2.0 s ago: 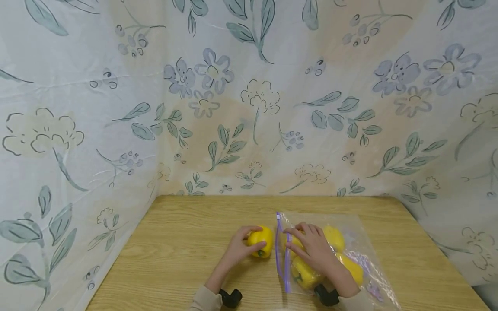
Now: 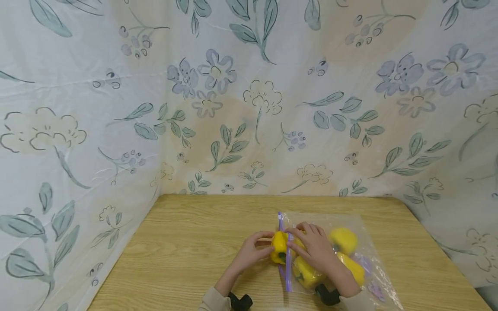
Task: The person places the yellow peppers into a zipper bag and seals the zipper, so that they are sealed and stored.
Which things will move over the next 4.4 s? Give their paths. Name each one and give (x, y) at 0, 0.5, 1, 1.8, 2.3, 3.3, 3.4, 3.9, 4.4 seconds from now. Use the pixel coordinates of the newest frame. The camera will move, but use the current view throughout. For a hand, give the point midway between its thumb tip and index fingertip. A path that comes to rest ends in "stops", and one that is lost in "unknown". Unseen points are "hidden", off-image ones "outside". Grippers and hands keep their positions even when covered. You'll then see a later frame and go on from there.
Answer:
yellow bell pepper: (282, 247) (285, 248) (289, 249) (293, 248) (294, 247) (299, 245) stops
left hand: (276, 243) (279, 247) (281, 250) (283, 250) (284, 250) (287, 253) (287, 253) (289, 256) (288, 257)

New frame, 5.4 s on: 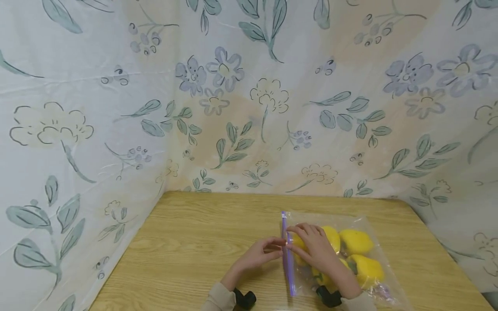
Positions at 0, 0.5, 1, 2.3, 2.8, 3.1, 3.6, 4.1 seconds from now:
left hand: (286, 248) (280, 232) (284, 229) (288, 227) stops
right hand: (289, 239) (290, 243) (291, 248) (291, 289) (296, 297) (298, 299) (297, 290) (302, 302)

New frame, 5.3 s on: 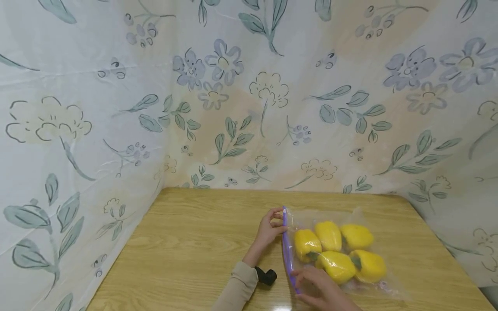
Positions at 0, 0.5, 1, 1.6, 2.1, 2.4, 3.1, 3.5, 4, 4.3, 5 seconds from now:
right hand: (298, 293) (295, 294) (291, 289) (288, 253) (287, 230) (289, 220) (289, 212) stops

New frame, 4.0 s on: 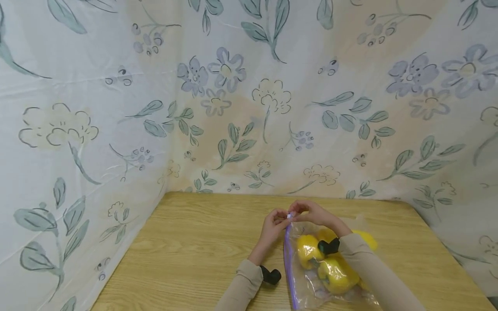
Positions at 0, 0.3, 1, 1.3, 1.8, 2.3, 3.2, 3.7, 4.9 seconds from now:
left hand: (291, 217) (291, 218) (292, 221) (292, 223) (292, 225) (291, 230) (290, 232) (291, 231) (293, 239)

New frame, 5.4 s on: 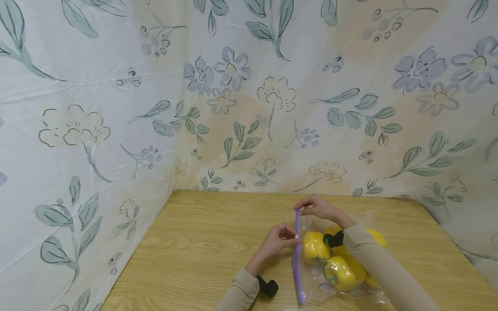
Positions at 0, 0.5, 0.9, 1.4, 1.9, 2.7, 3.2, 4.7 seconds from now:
left hand: (299, 239) (300, 242) (300, 244) (301, 250) (303, 258) (305, 266) (304, 274) (306, 295)

